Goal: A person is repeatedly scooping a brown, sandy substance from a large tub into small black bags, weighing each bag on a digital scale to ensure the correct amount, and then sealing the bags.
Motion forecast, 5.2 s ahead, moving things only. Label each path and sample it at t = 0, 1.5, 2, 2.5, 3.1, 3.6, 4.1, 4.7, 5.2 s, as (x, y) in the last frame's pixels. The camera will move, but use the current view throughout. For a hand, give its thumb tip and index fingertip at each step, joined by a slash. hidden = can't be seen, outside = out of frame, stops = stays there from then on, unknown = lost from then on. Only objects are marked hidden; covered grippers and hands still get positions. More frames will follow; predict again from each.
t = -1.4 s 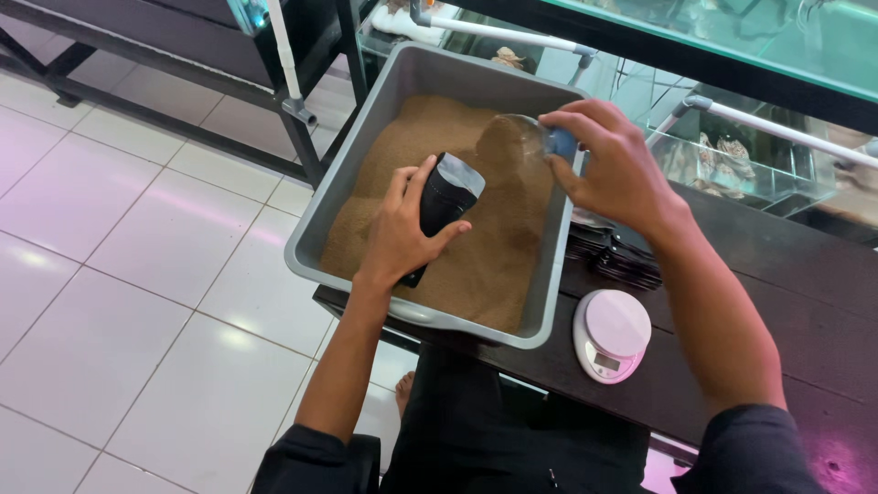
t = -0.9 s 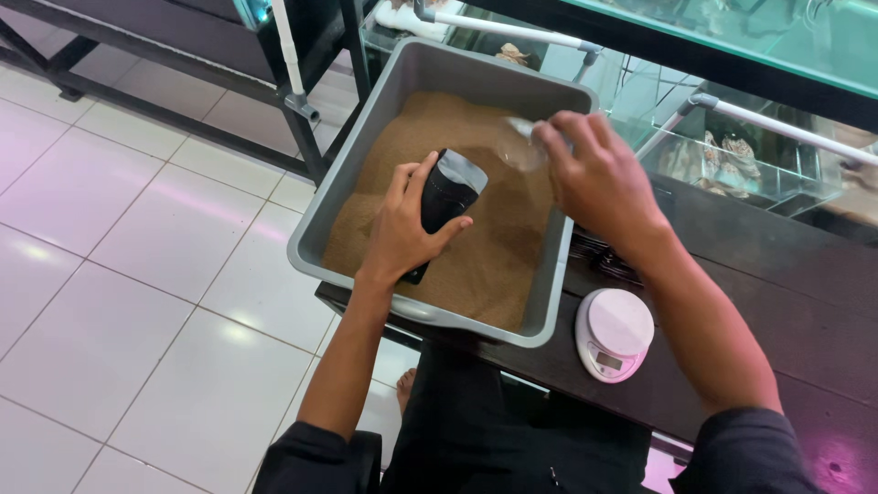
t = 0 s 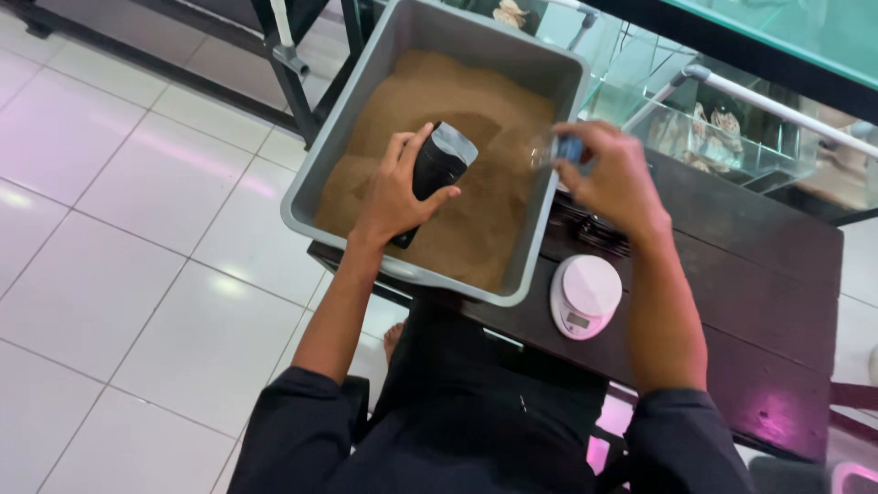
clear bottle scoop with blue cap: (538, 150) (497, 208) (483, 131) (488, 189) (513, 178) (480, 120) (461, 224) (522, 127) (494, 101)
right hand: (556, 169)/(554, 132) (516, 217)/(505, 193) (512, 136)/(500, 116) (502, 182)/(495, 175) (527, 184)/(516, 160) (514, 129)/(496, 114) (478, 240)/(468, 227) (542, 147)/(536, 106) (522, 109)/(505, 93)

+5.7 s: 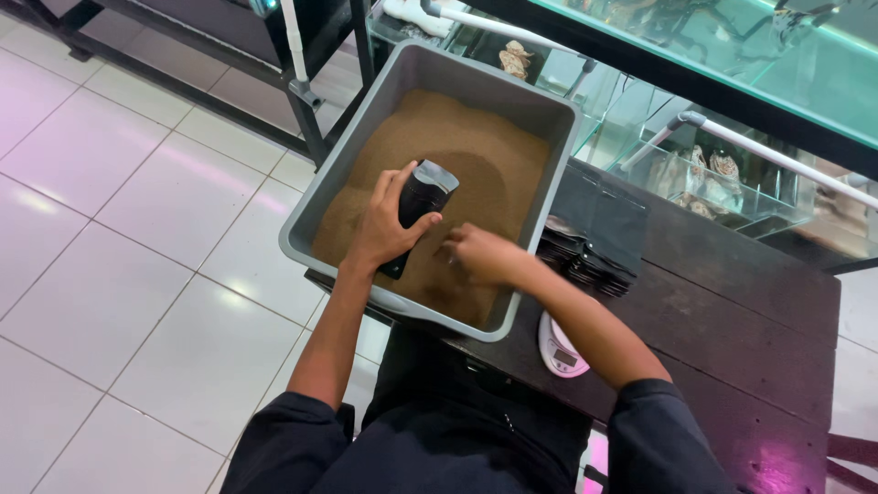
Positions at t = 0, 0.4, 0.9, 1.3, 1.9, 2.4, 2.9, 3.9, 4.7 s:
black stand-up pouch: (420, 204) (422, 205) (420, 205) (420, 204) (423, 205) (422, 207) (422, 207) (580, 212) (690, 350)
clear bottle scoop with blue cap: (447, 254) (502, 185) (451, 168) (472, 219) (501, 189) (463, 162) (462, 257) (449, 258) (449, 258)
left hand: (441, 219)/(414, 162) (442, 219)/(417, 163) (441, 220)/(417, 163) (441, 217)/(416, 162) (444, 219)/(421, 163) (445, 219)/(421, 164) (445, 220)/(420, 164) (575, 232)/(569, 171) (682, 344)/(705, 320)
right hand: (463, 271)/(463, 259) (521, 193)/(508, 167) (480, 174)/(466, 161) (492, 212)/(482, 208) (518, 198)/(507, 175) (494, 166)/(476, 155) (412, 266)/(431, 266) (592, 236)/(597, 246) (694, 369)/(696, 369)

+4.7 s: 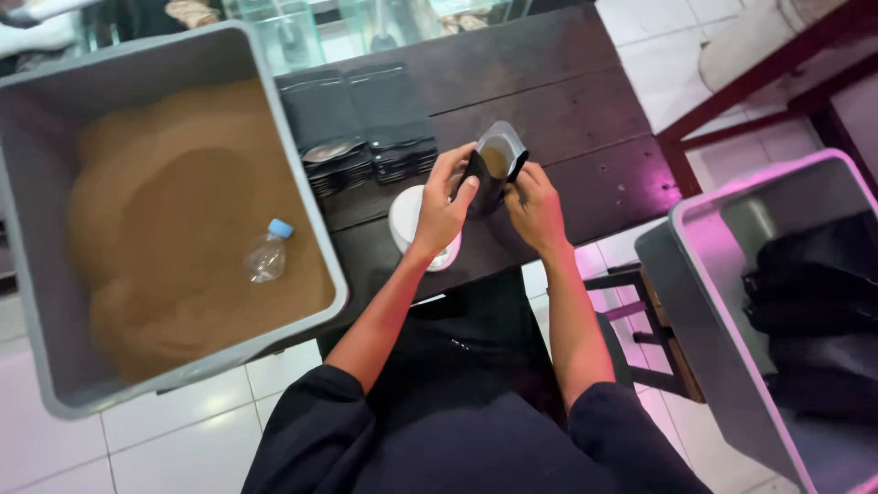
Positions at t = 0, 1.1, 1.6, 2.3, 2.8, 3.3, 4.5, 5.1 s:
black stand-up pouch: (491, 173) (506, 188) (516, 186) (459, 190) (431, 203) stops
left hand: (475, 177)/(474, 143) (493, 197)/(478, 171) (498, 198)/(482, 170) (429, 198)/(429, 193) (405, 212)/(403, 205) (362, 226)/(367, 222) (383, 230)/(386, 226) (400, 229)/(394, 220)
right hand: (507, 185)/(507, 183) (502, 224)/(504, 202) (515, 212)/(517, 190) (477, 197)/(475, 202) (452, 211)/(447, 208) (475, 203)/(468, 195) (470, 210)/(463, 205) (455, 222)/(457, 212)

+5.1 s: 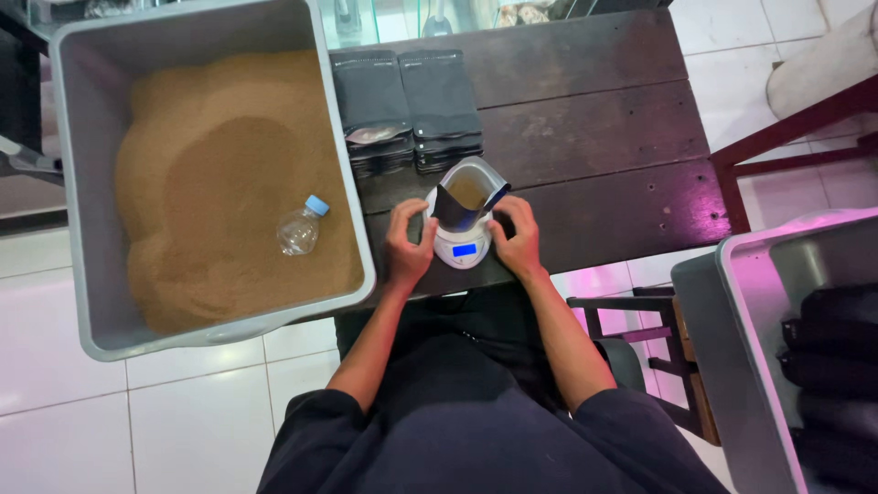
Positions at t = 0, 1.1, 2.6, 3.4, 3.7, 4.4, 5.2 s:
black stand-up pouch: (466, 196) (365, 190) (467, 178) (469, 192) (469, 192) (474, 192) (392, 184)
left hand: (432, 216)/(427, 206) (388, 203)/(373, 189) (432, 193)/(438, 172) (401, 201)/(404, 182) (402, 200)/(407, 186) (446, 212)/(443, 199) (398, 202)/(386, 183)
right hand: (488, 217)/(492, 207) (414, 212)/(404, 142) (457, 225)/(473, 190) (503, 196)/(496, 178) (495, 201)/(495, 184) (487, 203)/(490, 200) (430, 217)/(454, 159)

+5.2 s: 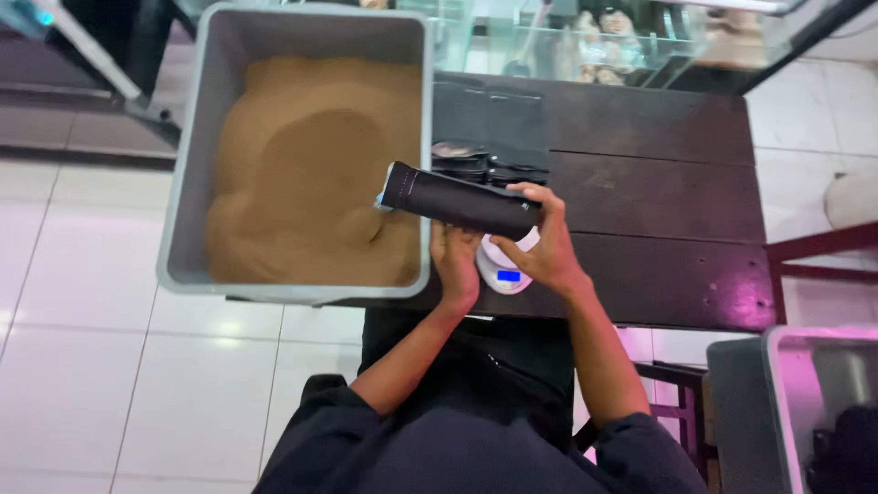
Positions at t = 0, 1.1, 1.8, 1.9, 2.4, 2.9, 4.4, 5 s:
black stand-up pouch: (460, 200) (450, 196) (525, 220) (523, 222) (519, 224) (519, 224) (303, 196) (306, 195)
clear bottle scoop with blue cap: (366, 221) (366, 221) (366, 221) (366, 221) (366, 221) (366, 221) (373, 208) (384, 169)
left hand: (461, 218)/(454, 199) (457, 225)/(445, 200) (493, 227)/(502, 209) (492, 227)/(500, 209) (454, 218)/(460, 201) (458, 222)/(467, 207) (332, 211)/(255, 179) (323, 218)/(259, 178)
right hand: (489, 238)/(526, 190) (487, 231)/(513, 184) (502, 256)/(536, 216) (501, 257)/(536, 215) (555, 234)/(554, 219) (547, 236)/(549, 225) (373, 206)/(375, 195) (410, 169)/(398, 144)

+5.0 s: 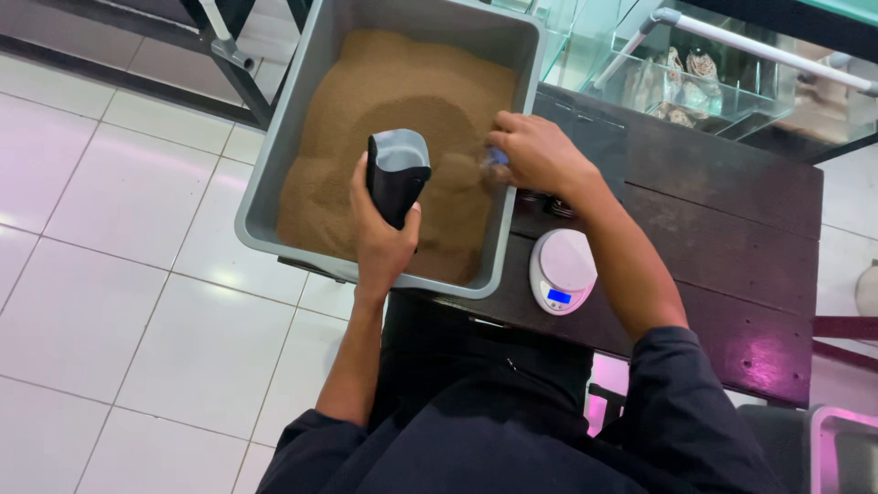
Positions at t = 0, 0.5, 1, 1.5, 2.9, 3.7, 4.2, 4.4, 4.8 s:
black stand-up pouch: (398, 178) (420, 186) (426, 188) (413, 179) (593, 236) (586, 244) (586, 244) (588, 242) (563, 219)
clear bottle scoop with blue cap: (473, 167) (481, 121) (452, 137) (455, 193) (435, 218) stops
left hand: (414, 206)/(364, 153) (424, 217)/(393, 156) (429, 218)/(399, 157) (426, 203)/(377, 147) (569, 259)/(577, 215) (523, 240)/(530, 221) (548, 244)/(551, 228) (571, 239)/(572, 234) (559, 224)/(551, 208)
right hand: (498, 173)/(492, 146) (516, 139)/(506, 96) (488, 145)/(473, 113) (470, 196)/(465, 171) (596, 252)/(584, 242) (613, 264)/(619, 241) (593, 261)/(603, 251) (595, 260)/(603, 261) (578, 264)/(627, 227)

